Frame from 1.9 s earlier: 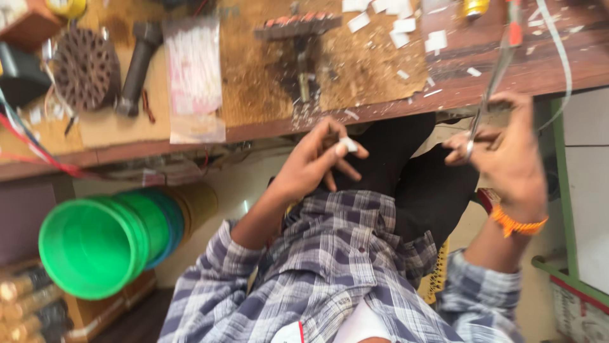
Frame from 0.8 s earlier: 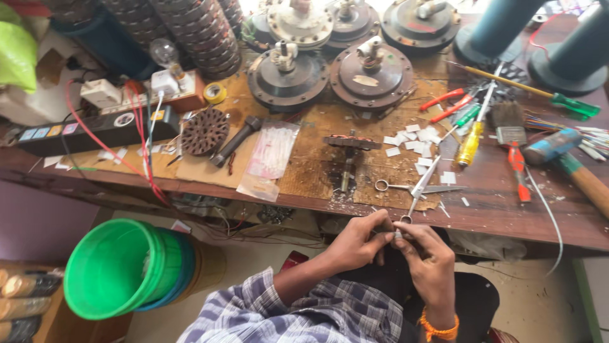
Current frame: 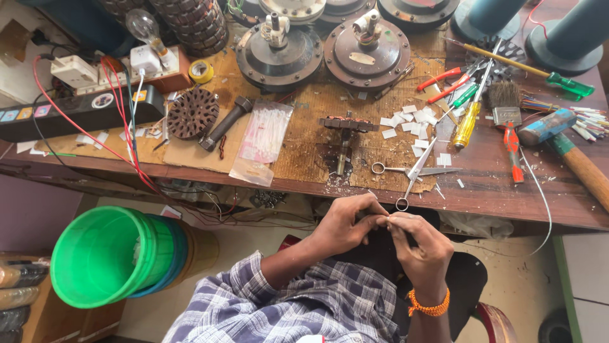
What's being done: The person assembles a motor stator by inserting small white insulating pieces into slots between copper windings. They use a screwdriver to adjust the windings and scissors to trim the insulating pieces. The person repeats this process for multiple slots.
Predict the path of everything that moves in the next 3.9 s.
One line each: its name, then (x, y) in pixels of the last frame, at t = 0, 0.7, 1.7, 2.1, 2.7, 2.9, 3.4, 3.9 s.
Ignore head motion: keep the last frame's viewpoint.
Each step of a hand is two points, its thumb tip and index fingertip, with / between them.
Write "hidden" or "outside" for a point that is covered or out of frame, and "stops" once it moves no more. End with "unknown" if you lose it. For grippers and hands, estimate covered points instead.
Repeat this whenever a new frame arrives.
small white insulating piece: (385, 220) (371, 204) (394, 212) (379, 210) (386, 222) (384, 220) (385, 220) (388, 224)
left hand: (384, 220)/(384, 218) (366, 202)/(367, 194) (385, 215)/(388, 207) (370, 209)/(377, 204) (382, 223)/(384, 220) (377, 222)/(379, 219) (380, 222)/(378, 217) (384, 233)/(385, 219)
right hand: (392, 222)/(395, 218) (376, 200)/(375, 195) (394, 210)/(397, 199) (382, 210)/(388, 203) (385, 227)/(391, 223) (388, 225)/(391, 220) (389, 218)/(390, 214) (394, 223)/(392, 222)

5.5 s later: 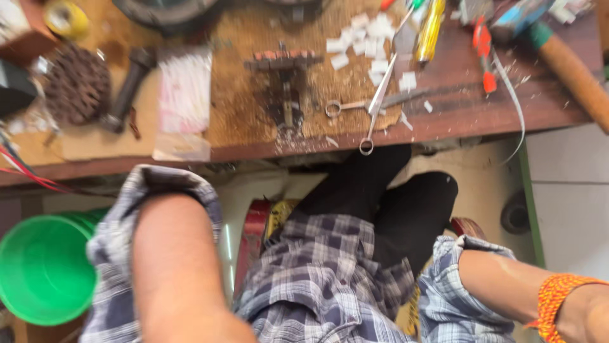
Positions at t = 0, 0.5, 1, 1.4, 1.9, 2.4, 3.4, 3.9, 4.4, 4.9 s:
steel scissors: (375, 105) (375, 105) (376, 109) (413, 80) stops
copper-wound stator on shaft: (284, 62) (284, 62) (284, 62) (290, 68) (324, 91) (341, 106) (344, 114) (345, 116) (339, 116) (344, 114)
small white insulating piece: hidden hidden hidden (397, 109) (394, 139) (354, 126) (356, 142) (350, 146) (342, 146) (376, 127)

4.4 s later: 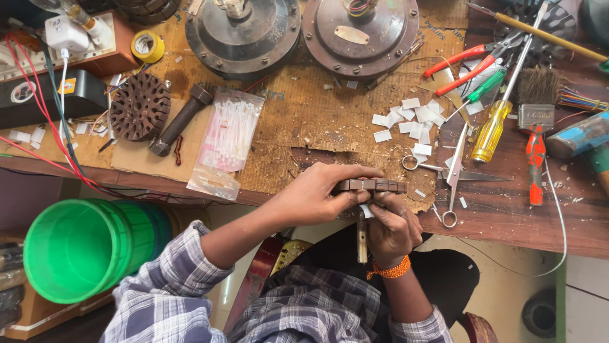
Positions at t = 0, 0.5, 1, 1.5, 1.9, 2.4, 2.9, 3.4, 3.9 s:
copper-wound stator on shaft: (369, 186) (374, 186) (386, 187) (394, 193) (401, 195) (400, 188) (403, 178) (412, 177) (382, 186)
small white insulating piece: (366, 211) (405, 201) (402, 196) (408, 200) (413, 202) hidden hidden hidden hidden
left hand: (363, 199)/(379, 173) (377, 201)/(378, 176) (390, 201)/(379, 181) (397, 208)/(380, 192) (401, 208)/(385, 194) (403, 199)/(390, 181) (408, 191)/(393, 175) (410, 188)/(397, 176) (376, 201)/(397, 172)
right hand: (371, 201)/(377, 205) (410, 199)/(421, 203) (407, 192)/(413, 195) (415, 206)/(415, 199) (422, 210)/(415, 201) (418, 197)/(413, 189) (429, 187)/(415, 180) (433, 197)/(421, 181) (388, 196)/(420, 166)

